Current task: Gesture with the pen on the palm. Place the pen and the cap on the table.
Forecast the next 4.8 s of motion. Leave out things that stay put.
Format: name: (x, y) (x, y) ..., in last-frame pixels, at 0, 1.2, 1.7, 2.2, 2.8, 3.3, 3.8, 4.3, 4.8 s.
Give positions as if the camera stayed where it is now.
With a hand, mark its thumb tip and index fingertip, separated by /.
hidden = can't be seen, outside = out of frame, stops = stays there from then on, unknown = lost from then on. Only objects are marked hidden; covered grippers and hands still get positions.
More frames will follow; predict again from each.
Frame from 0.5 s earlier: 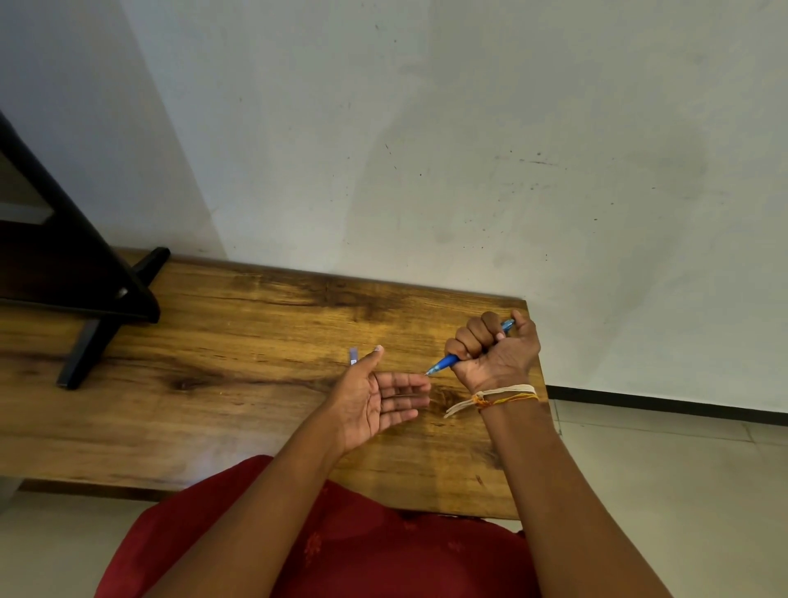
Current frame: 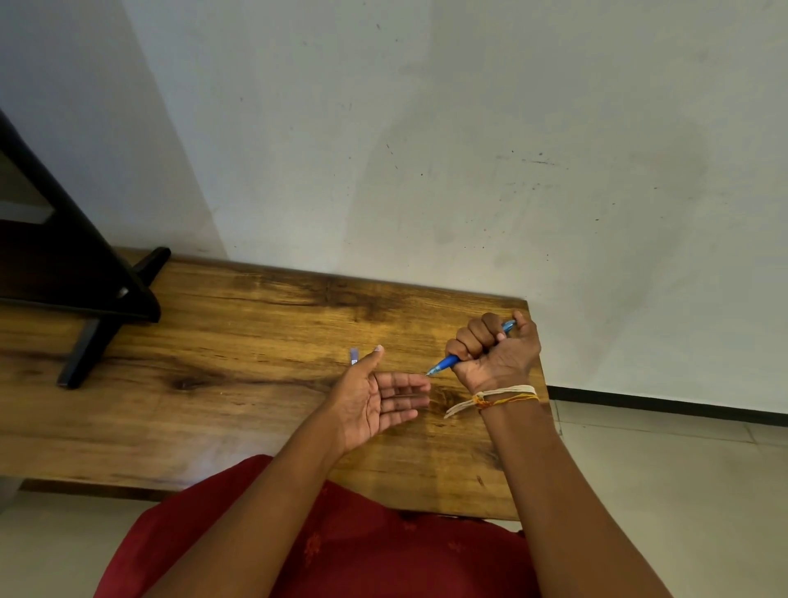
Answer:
blue pen: (470, 348) (413, 353) (404, 371) stops
small clear tube with white label: (355, 363) (355, 363) (353, 367) (380, 357) (408, 352) (397, 352) (391, 352) stops
small blue cap: hidden (485, 375) (485, 375) hidden hidden hidden (411, 340) (409, 346) (405, 347)
left hand: (382, 349)/(429, 386) (353, 364)/(351, 373) (372, 367)/(356, 372) (389, 360)/(379, 363) (407, 362)/(400, 358) (393, 363)/(387, 357) (385, 359)/(381, 352) (381, 358)/(381, 351) (373, 354)/(375, 348)
right hand: (511, 313)/(499, 340) (408, 347)/(412, 345) (395, 361)/(399, 362) (469, 358)/(467, 359) (461, 368)/(464, 368) (417, 351)/(422, 344) (412, 342)/(413, 334) (411, 347)/(408, 342) (410, 348)/(407, 342)

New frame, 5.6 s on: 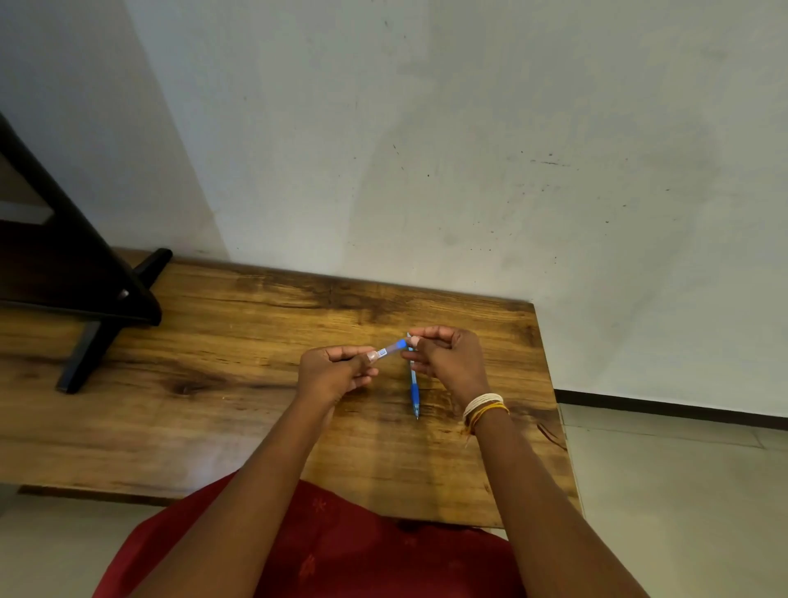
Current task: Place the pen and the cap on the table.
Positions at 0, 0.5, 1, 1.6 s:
small clear tube with white label: (384, 351) (380, 349) (380, 374) (380, 372)
small blue cap: (401, 344) (393, 337) (383, 353) (382, 350)
left hand: (373, 355)/(373, 352) (373, 356)/(373, 352) (383, 370)/(381, 374) (382, 366)/(374, 381)
right hand: (413, 343)/(408, 337) (408, 351)/(398, 335) (404, 371)/(426, 378) (396, 376)/(412, 389)

